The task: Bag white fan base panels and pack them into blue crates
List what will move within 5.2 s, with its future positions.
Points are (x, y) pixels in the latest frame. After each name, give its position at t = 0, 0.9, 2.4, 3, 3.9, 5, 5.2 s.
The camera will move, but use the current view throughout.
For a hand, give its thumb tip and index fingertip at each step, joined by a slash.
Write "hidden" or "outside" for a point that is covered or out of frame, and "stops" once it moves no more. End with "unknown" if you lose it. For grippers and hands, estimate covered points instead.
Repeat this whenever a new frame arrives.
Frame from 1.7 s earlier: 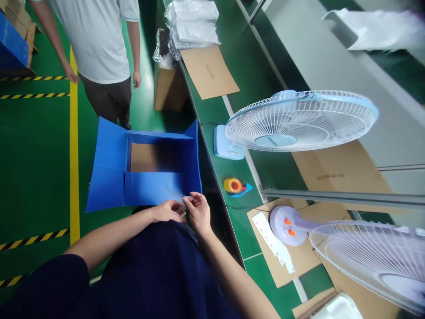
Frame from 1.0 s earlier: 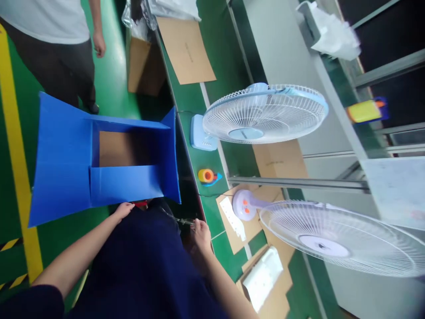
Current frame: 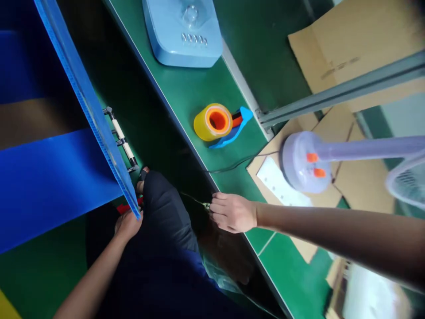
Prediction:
strip of clear tape: (203, 205) (155, 283) (108, 296) (115, 300) (105, 222) hidden hidden
yellow taped label: hidden (107, 200) (107, 200) (107, 200) (107, 200) (108, 213) (108, 216)
left hand: (140, 214)/(140, 211) (154, 279)/(150, 259) (91, 315)/(99, 273) (103, 304)/(107, 300) (95, 219)/(105, 223) (109, 213)/(110, 210) (109, 216)/(108, 212)
right hand: (215, 223)/(216, 224) outside/(169, 293) (101, 308)/(104, 273) (102, 315)/(110, 279) (103, 224)/(98, 211) (98, 224)/(100, 220) (96, 225)/(100, 220)

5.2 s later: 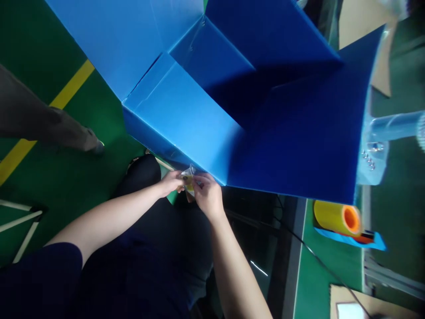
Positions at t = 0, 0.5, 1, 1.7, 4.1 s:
left hand: (190, 183)/(188, 178) (190, 180)/(184, 181) (186, 181)/(184, 180) (188, 175)/(182, 179) (185, 202)/(189, 204)

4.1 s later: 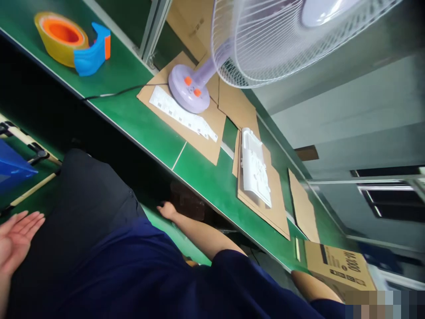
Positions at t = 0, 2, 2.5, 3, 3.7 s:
blue plastic crate: (10, 168) outside outside outside outside
right hand: (147, 200)/(150, 199) outside unknown

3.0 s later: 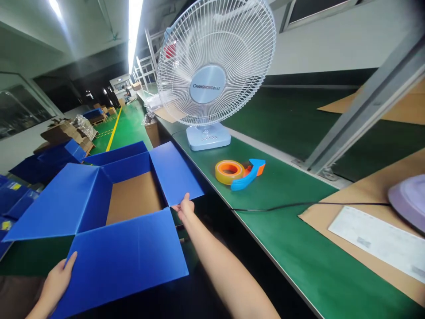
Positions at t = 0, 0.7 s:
blue plastic crate: (126, 208) (146, 197)
left hand: (77, 252)/(75, 265) (106, 236)/(107, 246)
right hand: (185, 193)/(179, 196) (186, 197)/(187, 199)

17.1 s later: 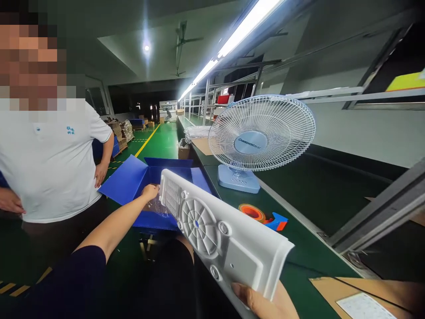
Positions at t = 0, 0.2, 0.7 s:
clear plastic bag: (158, 204) (154, 199) (160, 195)
right hand: (238, 278)/(227, 244) (231, 277)/(222, 248) (235, 265)/(226, 239)

